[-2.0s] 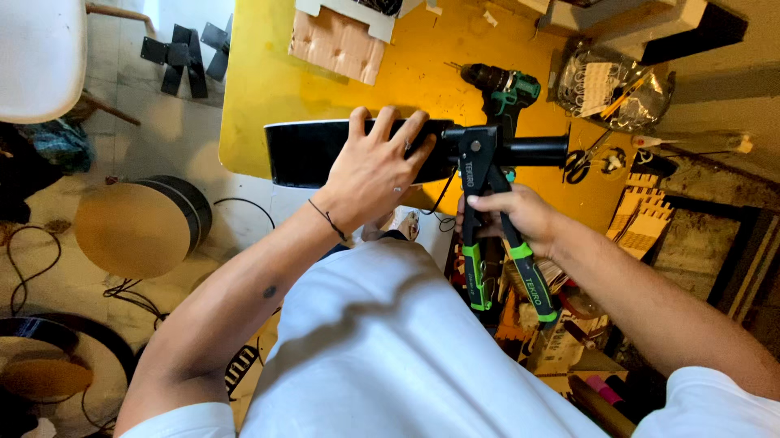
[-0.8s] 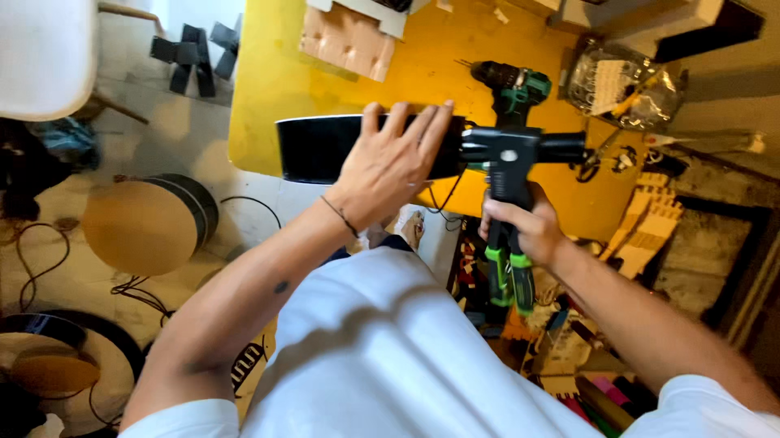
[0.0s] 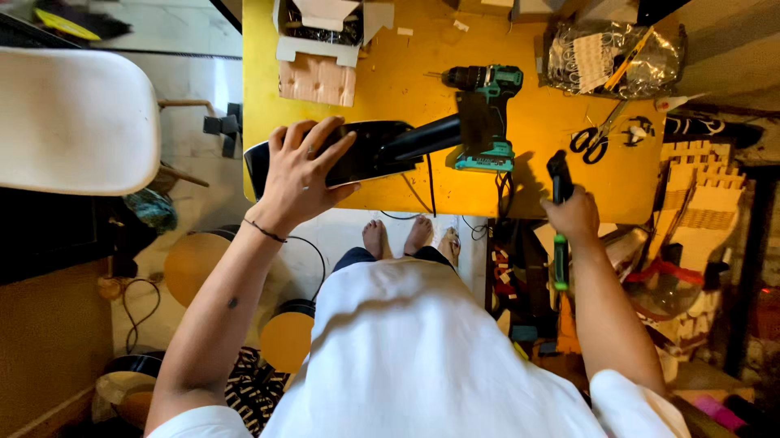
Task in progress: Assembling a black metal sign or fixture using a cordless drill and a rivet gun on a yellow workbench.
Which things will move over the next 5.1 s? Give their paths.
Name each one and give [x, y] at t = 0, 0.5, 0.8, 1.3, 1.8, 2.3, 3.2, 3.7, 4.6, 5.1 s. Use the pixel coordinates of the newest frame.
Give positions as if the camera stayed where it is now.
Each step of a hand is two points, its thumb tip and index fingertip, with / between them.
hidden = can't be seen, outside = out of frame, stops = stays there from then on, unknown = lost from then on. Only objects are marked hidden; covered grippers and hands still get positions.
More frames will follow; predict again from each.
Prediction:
round black sign with mounting arm: [347, 155] [361, 150] [373, 148] [375, 149] [374, 149] [369, 150] [363, 145] [370, 142] [364, 147] [363, 147]
black rivet gun with green handles: [562, 213] [559, 176] [560, 176] [554, 170] stops
left hand: [352, 186]/[355, 135] [342, 186]/[353, 136] [355, 186]/[371, 140] [360, 184]/[372, 132] [369, 180]/[368, 119] [355, 148]/[322, 119] [366, 149]/[340, 123] [361, 151]/[334, 122] stops
right hand: [540, 200]/[565, 198] [533, 160]/[576, 156] [539, 154]/[577, 149] [410, 193]/[416, 158] [421, 167]/[426, 144] [443, 141]/[434, 122] [417, 169]/[447, 148] [363, 186]/[362, 157] [435, 185]/[432, 168] [494, 124]/[502, 112]

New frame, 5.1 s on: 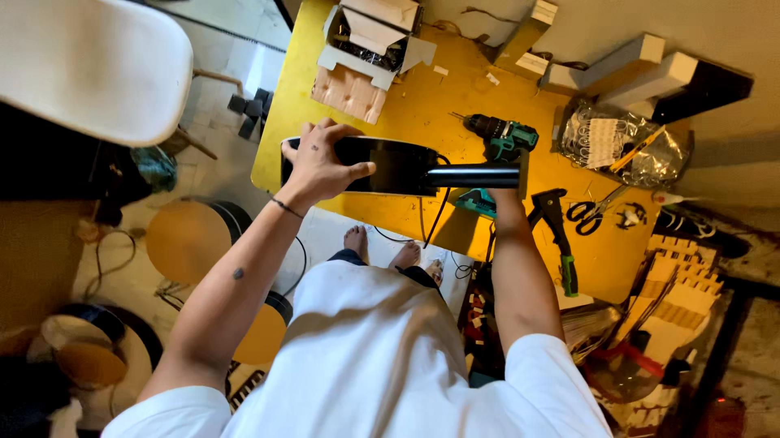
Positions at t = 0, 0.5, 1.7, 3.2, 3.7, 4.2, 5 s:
round black sign with mounting arm: [378, 165] [375, 166] [381, 164] [416, 174] [421, 173] [415, 175] [367, 168]
teal and black cordless drill: [503, 148] [546, 173] [534, 215] [568, 286] [571, 278] [535, 256] [524, 241]
left hand: [370, 170]/[362, 137] [372, 168]/[364, 137] [418, 166]/[400, 131] [378, 207]/[441, 181] [395, 199]/[446, 183] [397, 202]/[449, 187] [370, 195]/[415, 181]
right hand: [504, 175]/[514, 167] [530, 185]/[544, 173] [519, 235]/[520, 215] [555, 288]/[570, 267] [557, 282]/[572, 262] [519, 260]/[526, 272] [509, 256]/[514, 265]

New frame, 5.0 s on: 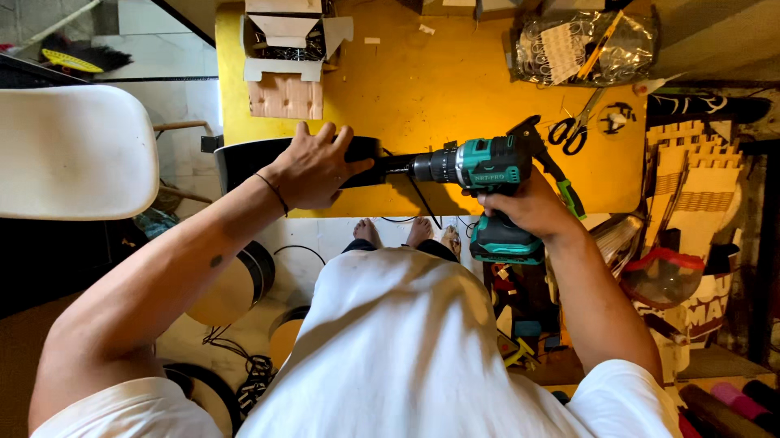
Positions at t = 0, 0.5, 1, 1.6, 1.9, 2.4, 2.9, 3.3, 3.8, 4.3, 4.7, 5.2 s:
round black sign with mounting arm: [319, 165] [303, 166] stops
teal and black cordless drill: [495, 183] [447, 181] [439, 184] [431, 180] [432, 181] [432, 180] [433, 181] [434, 181] [434, 183] [433, 184] [431, 180] [551, 143]
left hand: [333, 191]/[371, 161] [313, 193]/[342, 163] [309, 193]/[343, 160] [307, 191]/[342, 159] [308, 192]/[340, 161] [308, 191]/[342, 161] [308, 191]/[343, 161] [311, 189]/[344, 162] [310, 190]/[344, 162] [307, 191]/[344, 162] [309, 187]/[344, 158] [306, 193]/[349, 155]
right hand: [483, 203]/[490, 210] [434, 197]/[439, 204] [430, 201]/[435, 204] [425, 200]/[418, 174] [428, 201]/[419, 173] [427, 199]/[418, 171] [428, 200]/[419, 171] [429, 203]/[420, 173] [425, 202]/[418, 172] [426, 202]/[419, 175] [424, 205]/[419, 174] [536, 159]/[533, 152]

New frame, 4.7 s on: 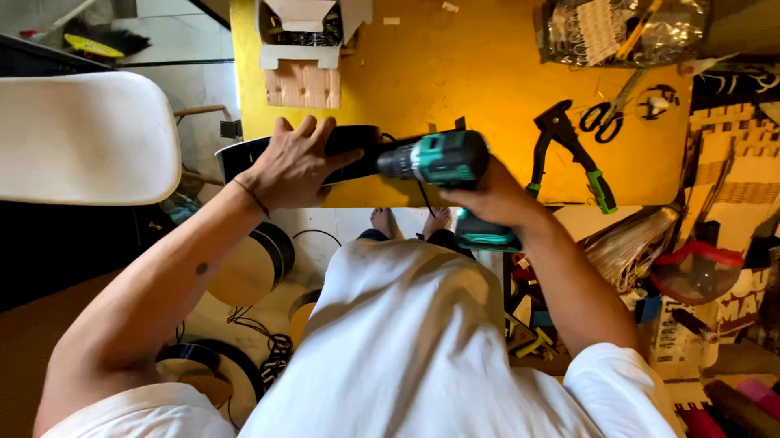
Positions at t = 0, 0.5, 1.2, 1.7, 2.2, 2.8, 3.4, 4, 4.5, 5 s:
round black sign with mounting arm: [316, 156] [318, 160] [317, 184] [333, 160] [335, 169] [337, 178] [336, 180] [330, 181] [303, 184] [293, 179]
teal and black cordless drill: [452, 176] [584, 137] [499, 95] [489, 91] [486, 98] stops
left hand: [325, 181]/[361, 151] [322, 188]/[366, 148] [318, 216]/[321, 147] [342, 192]/[324, 115] [358, 192]/[343, 117] [359, 202]/[344, 128] [359, 202]/[344, 131] [349, 207]/[338, 137] [346, 210]/[340, 154] [337, 214]/[330, 156]
right hand: [444, 201]/[440, 168] [565, 153]/[563, 146] [489, 115]/[502, 70] [481, 110]/[490, 76] [376, 210]/[355, 156] [432, 221]/[432, 183] [389, 185]/[399, 140] [395, 107]/[395, 86] [342, 40]/[346, 36] [336, 34]/[342, 33]

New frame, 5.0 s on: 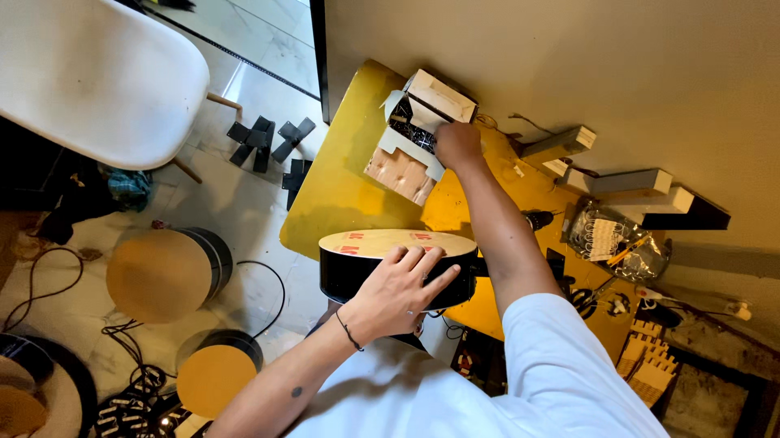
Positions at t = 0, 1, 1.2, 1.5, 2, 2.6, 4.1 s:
round black sign with mounting arm: [399, 264] [433, 258] [441, 266] [443, 266] [444, 267] [439, 261] [445, 259]
black rivet gun with green handles: [556, 318] [556, 318] [556, 318] [556, 318] [556, 318] [556, 318] [571, 340]
small metal rivet: hidden [501, 273] [489, 283] [485, 283] [483, 283] [481, 286] hidden
left hand: [421, 312]/[457, 268] [430, 289]/[473, 244] [433, 294]/[477, 255] [436, 292]/[477, 256] [434, 288]/[481, 263] [436, 287]/[477, 265] [438, 285]/[472, 266]
right hand: [440, 144]/[442, 144] [507, 273]/[505, 270] [491, 283]/[489, 280] [491, 282]/[489, 280] [484, 282]/[482, 282] [479, 281]/[478, 284] [581, 333]/[582, 327]

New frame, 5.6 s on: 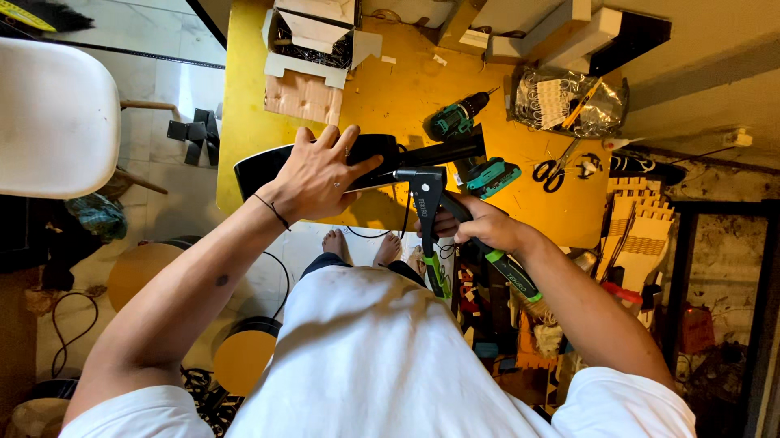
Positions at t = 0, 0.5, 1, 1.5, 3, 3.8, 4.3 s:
right hand: [458, 242]/[422, 202] [457, 239]/[423, 201] [448, 230]/[434, 215] [404, 223]/[417, 224] [425, 224]/[426, 212] [411, 219]/[417, 221] [409, 220]/[417, 222]

